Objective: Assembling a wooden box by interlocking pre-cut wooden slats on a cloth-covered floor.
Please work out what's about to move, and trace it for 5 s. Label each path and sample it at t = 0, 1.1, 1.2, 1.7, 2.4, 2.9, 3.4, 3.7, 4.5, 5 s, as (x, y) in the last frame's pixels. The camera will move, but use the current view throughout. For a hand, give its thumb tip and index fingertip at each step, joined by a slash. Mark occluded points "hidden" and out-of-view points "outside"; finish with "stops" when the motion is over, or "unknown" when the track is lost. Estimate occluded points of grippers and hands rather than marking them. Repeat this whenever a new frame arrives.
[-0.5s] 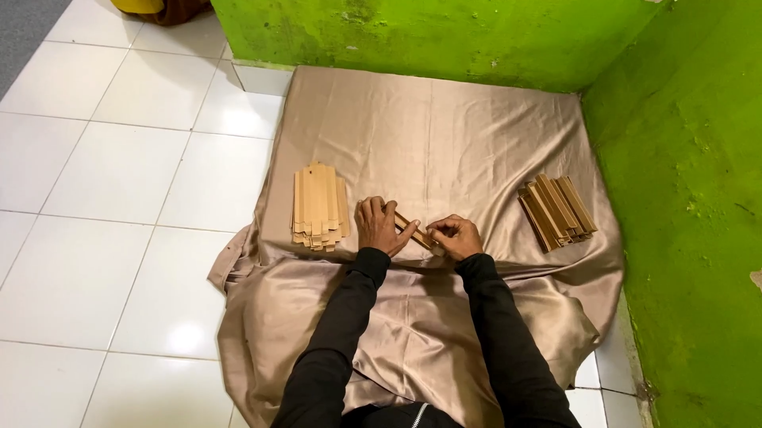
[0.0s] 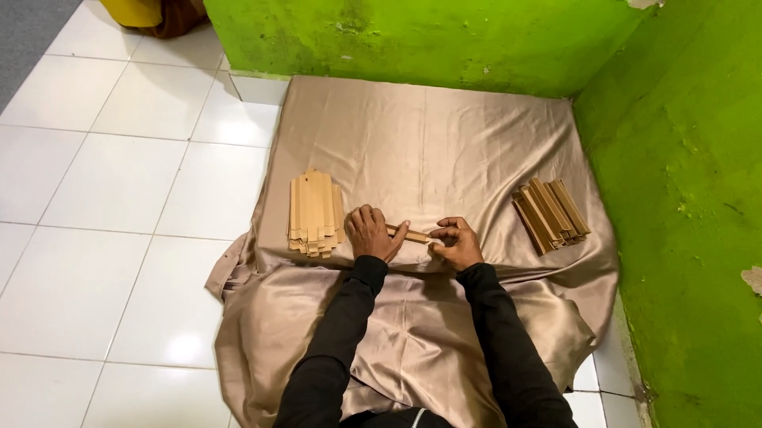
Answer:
folded brown cardboard strip: (407, 234) (406, 233) (404, 232) (403, 233) (403, 233) (409, 232) (409, 234) (410, 234) (459, 218) (535, 213)
left hand: (404, 223)/(380, 224) (413, 234)/(397, 229) (413, 237)/(397, 229) (412, 239)/(398, 228) (413, 240)/(400, 228) (400, 239)/(395, 228) (400, 236)/(397, 231) (401, 236)/(396, 231) (399, 237)/(393, 219) (400, 235)/(393, 219)
right hand: (431, 245)/(430, 233) (430, 229)/(435, 217) (425, 230)/(429, 219) (418, 233)/(427, 228) (421, 235)/(423, 233) (431, 238)/(431, 226) (425, 242)/(426, 228) (427, 242)/(428, 230) (482, 233)/(484, 221) (552, 236)/(576, 223)

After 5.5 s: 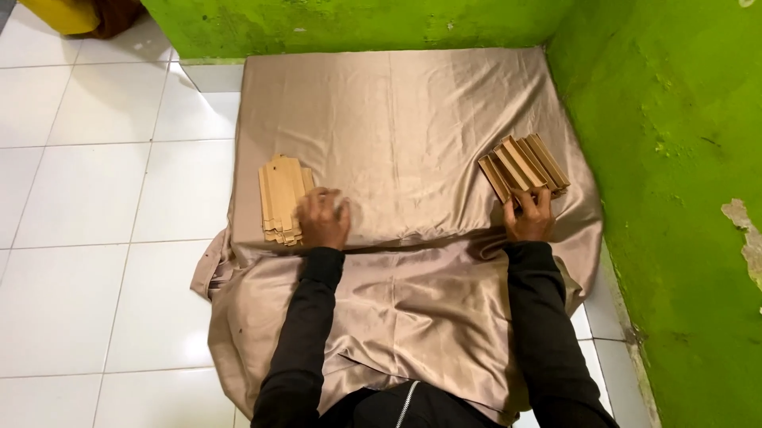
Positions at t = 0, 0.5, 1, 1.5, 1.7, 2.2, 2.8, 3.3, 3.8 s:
flat tan cardboard box blank: (282, 193) (282, 193) (284, 192) (283, 189) (277, 186) (327, 164) (387, 203) (397, 207) (389, 207)
left hand: (343, 202)/(338, 195) (311, 210)/(287, 200) (302, 211)/(290, 207) (304, 207)/(291, 206) (285, 201)/(285, 203) (278, 176)/(283, 179) (349, 186)/(347, 185) (375, 191)/(380, 191) (374, 202)/(365, 187)
right hand: (511, 197)/(513, 193) (501, 202)/(501, 198) (500, 202)/(499, 200) (498, 202)/(497, 200) (499, 202)/(499, 199) (491, 203)/(490, 199) (431, 187)/(430, 178) (413, 185)/(393, 181) (408, 206)/(417, 182)

